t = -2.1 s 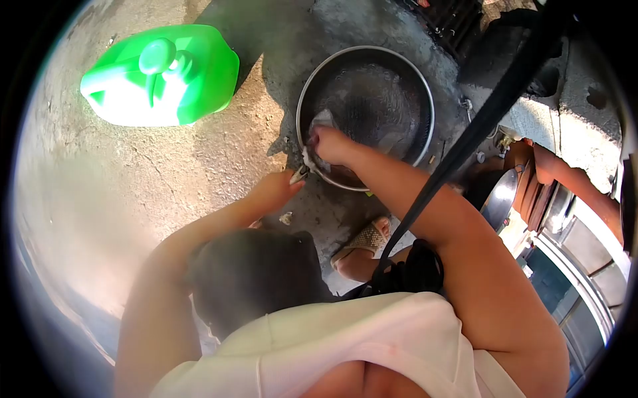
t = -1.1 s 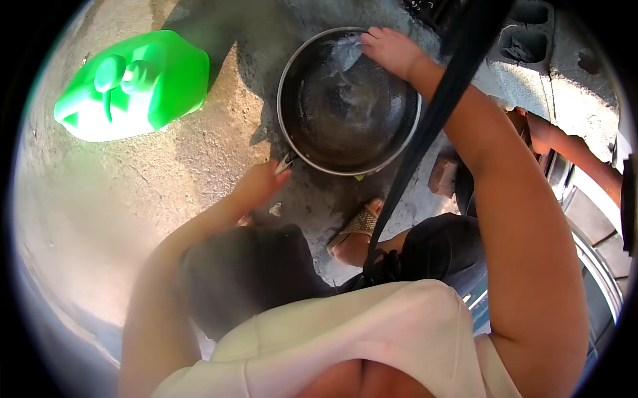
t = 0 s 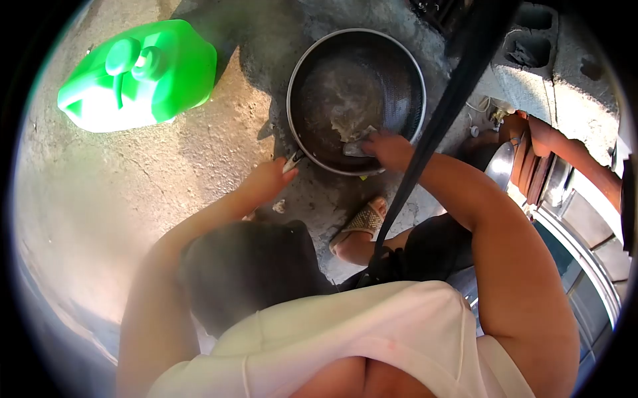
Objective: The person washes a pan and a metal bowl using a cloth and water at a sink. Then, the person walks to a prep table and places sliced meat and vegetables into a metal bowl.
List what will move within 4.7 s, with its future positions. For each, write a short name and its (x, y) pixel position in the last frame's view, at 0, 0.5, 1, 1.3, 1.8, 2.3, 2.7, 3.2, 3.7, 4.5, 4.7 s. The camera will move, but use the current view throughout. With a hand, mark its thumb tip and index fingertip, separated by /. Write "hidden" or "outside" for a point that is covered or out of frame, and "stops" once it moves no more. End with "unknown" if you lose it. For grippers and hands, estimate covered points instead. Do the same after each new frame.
gray dishcloth: (358, 146) (308, 53) (367, 38) (386, 53) (345, 127) (352, 109) (366, 124) (339, 115) (316, 149) (353, 57) (382, 94)
left hand: (296, 170)/(282, 167) (294, 169)/(280, 168) (295, 168)/(282, 165) (293, 166)/(282, 164) (290, 166)/(282, 162) (295, 171)/(284, 169) (295, 169)/(281, 167) (295, 169)/(280, 166) (294, 169)/(279, 165) (286, 158)/(282, 177) (280, 163)/(279, 179)
right hand: (371, 157)/(359, 151) (299, 57)/(300, 50) (365, 40)/(371, 25) (371, 72)/(362, 64) (334, 137)/(325, 119) (341, 118)/(332, 110) (355, 132)/(344, 123) (336, 125)/(324, 116) (327, 141)/(319, 132) (358, 65)/(350, 51) (380, 120)/(374, 108)

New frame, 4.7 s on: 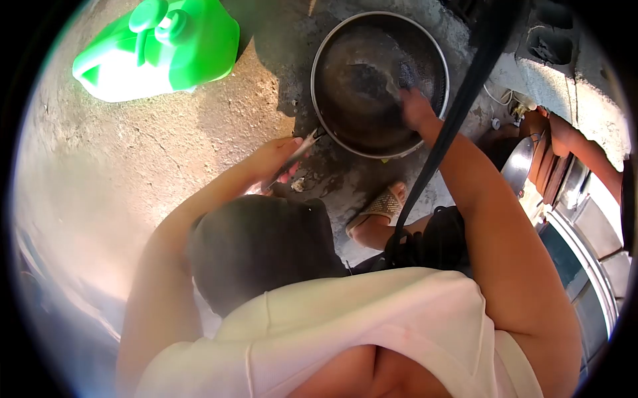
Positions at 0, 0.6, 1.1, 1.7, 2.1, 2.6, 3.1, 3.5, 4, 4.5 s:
dark frying pan with steel handle: (380, 86) (406, 68) (408, 69) (407, 71) (404, 72) (412, 68) (402, 65) (410, 65) (464, 85) hidden
gray dishcloth: (406, 78) (329, 94) (339, 92) (335, 112) (384, 56) (350, 57) (421, 35) (392, 114) (476, 122) hidden
left hand: (302, 138)/(300, 155) (317, 134)/(306, 124) (320, 140)/(310, 130) (317, 144)/(311, 131) (311, 138)/(307, 122) (313, 141)/(306, 132) (311, 141)/(305, 135) (340, 144)/(333, 138) (402, 225)/(394, 219) outside
right hand: (403, 104)/(398, 91) (330, 95)/(329, 91) (342, 104)/(342, 98) (323, 124)/(319, 120) (398, 59)/(397, 52) (355, 71)/(356, 65) (426, 41)/(429, 34) (406, 109)/(400, 103) (485, 128)/(482, 114) unknown

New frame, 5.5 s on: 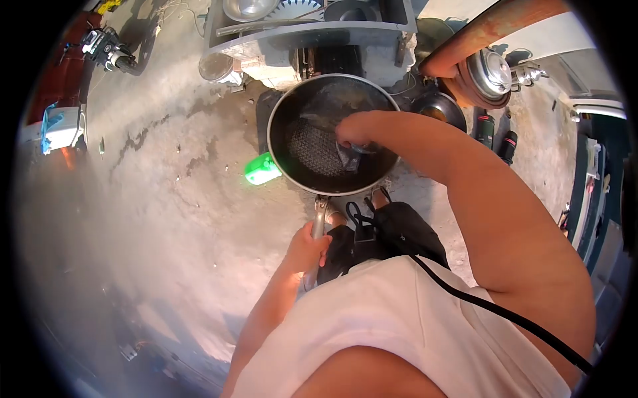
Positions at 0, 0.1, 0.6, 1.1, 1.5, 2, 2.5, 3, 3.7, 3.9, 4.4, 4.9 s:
dark frying pan with steel handle: (333, 134) (323, 136) (323, 84) (287, 125) (153, 122) outside outside outside outside outside outside outside
gray dishcloth: (349, 154) (355, 144) (416, 60) (448, 17) outside outside outside outside outside outside outside outside
left hand: (329, 236)/(324, 233) (322, 231)/(318, 229) (318, 124)/(316, 127) (288, 159)/(286, 163) (173, 180)/(173, 184) (161, 27)/(164, 30) outside outside outside outside outside outside
right hand: (355, 139)/(349, 142) (368, 134)/(358, 136) (423, 60)/(416, 47) (460, 23)/(452, 12) outside unknown

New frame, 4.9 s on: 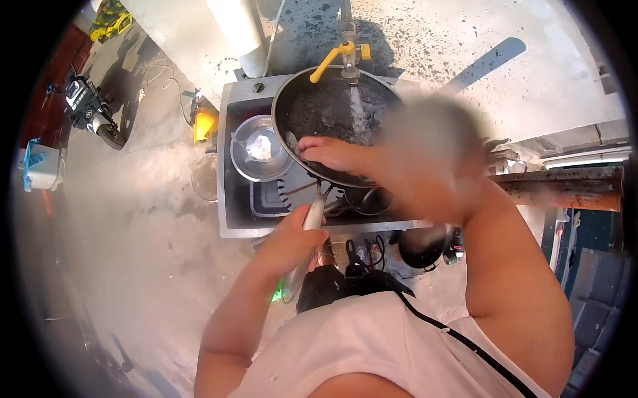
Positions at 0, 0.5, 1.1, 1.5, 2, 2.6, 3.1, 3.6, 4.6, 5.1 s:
dark frying pan with steel handle: (339, 127) (338, 128) (339, 130) (337, 130) (325, 154) (360, 120) (350, 170) (270, 328) (383, 301) (429, 292)
gray dishcloth: (294, 142) (308, 109) (304, 98) hidden hidden hidden hidden (495, 233) (469, 353) (460, 374)
left hand: (327, 234)/(323, 223) (329, 235)/(327, 222) (331, 240)/(328, 225) (329, 243)/(326, 231) (332, 282)/(325, 269) (388, 267)/(396, 258) (425, 372)/(431, 365) outside (402, 346)/(400, 348) (445, 321)/(443, 322)
right hand: (310, 150)/(304, 149) (320, 128)/(310, 112) (307, 116)/(307, 98) (402, 178)/(388, 177) (461, 167)/(452, 153) (515, 222)/(513, 207) (493, 194)/(491, 183) (505, 233)/(499, 224) (482, 365)/(485, 360) (463, 373)/(464, 369)

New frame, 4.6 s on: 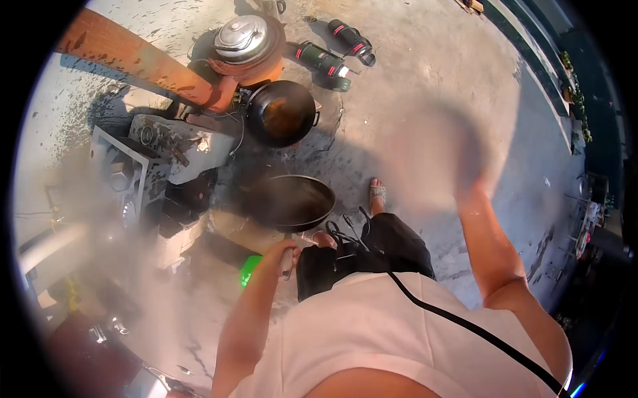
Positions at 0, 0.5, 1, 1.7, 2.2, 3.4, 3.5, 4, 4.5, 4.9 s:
dark frying pan with steel handle: (287, 203) (372, 125) (383, 111) (387, 106) stops
gray dishcloth: (410, 147) (481, 170) (461, 166) hidden hidden hidden hidden hidden hidden hidden
stainless steel bowl: (112, 245) (112, 245) (112, 245) (112, 245) (112, 245) (112, 245) (112, 245) (123, 238) (95, 231) (89, 218)
left hand: (295, 238)/(293, 245) (389, 137)/(387, 140) (373, 151)/(371, 154) (200, 282)/(199, 274) (108, 277)/(104, 271) (50, 220)/(51, 214) (49, 224)/(51, 217) (129, 252)/(135, 251) (94, 243)/(86, 235) (91, 233)/(91, 227)
right hand: (451, 142)/(447, 130) (483, 164)/(481, 158) (464, 159)/(462, 155) (217, 198)/(214, 186) (100, 203)/(99, 199) (114, 192)/(114, 186) (116, 194)/(116, 188) (121, 201)/(121, 195) (101, 238)/(99, 231) (103, 226)/(101, 225)

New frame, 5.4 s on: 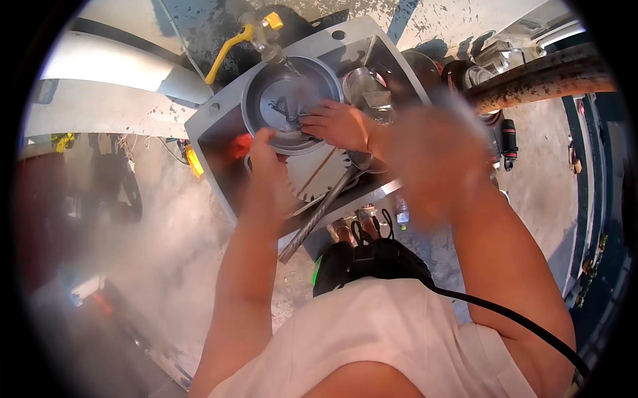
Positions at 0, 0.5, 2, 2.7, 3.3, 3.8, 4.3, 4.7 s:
stainless steel bowl: (292, 103) (301, 100) (312, 134) (277, 101) (296, 132) (317, 126) (308, 113) (301, 105)
left hand: (274, 125)/(275, 122) (280, 127)/(283, 123) (275, 99)/(295, 111) (235, 116)/(256, 98) (244, 124)/(268, 109) (263, 106)/(291, 100) (246, 114)/(274, 94) (253, 107)/(271, 95)
right hand: (321, 127)/(306, 121) (311, 146)/(297, 136) (294, 96)/(289, 82) (298, 114)/(288, 92) (287, 95)/(281, 81) (292, 84)/(289, 85) (354, 93)/(345, 92) (344, 96)/(335, 88)

